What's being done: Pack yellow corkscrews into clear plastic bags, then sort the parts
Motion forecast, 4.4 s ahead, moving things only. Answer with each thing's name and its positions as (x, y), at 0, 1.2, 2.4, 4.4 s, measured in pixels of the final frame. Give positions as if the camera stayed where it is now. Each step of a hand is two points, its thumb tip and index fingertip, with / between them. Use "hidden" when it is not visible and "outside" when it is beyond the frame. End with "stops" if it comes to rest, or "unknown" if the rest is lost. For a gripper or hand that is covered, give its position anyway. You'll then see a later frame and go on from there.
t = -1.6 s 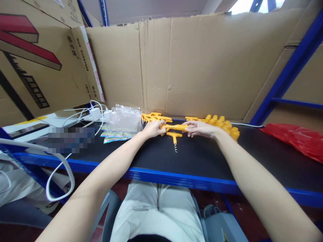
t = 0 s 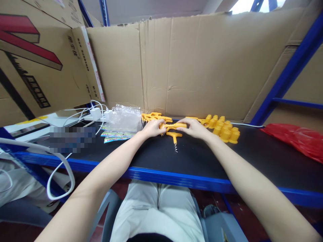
yellow T-handle corkscrew: (166, 126) (166, 126) (187, 113) (184, 119)
yellow plastic corkscrew sleeve: (180, 126) (178, 126) (198, 117) (193, 119)
yellow T-handle corkscrew: (175, 138) (175, 138) (175, 138) (172, 128)
left hand: (166, 129)/(165, 126) (169, 129)/(166, 126) (171, 128)/(171, 115) (170, 131)/(170, 128)
right hand: (177, 128)/(176, 125) (178, 126)/(182, 129) (196, 114)/(196, 117) unknown

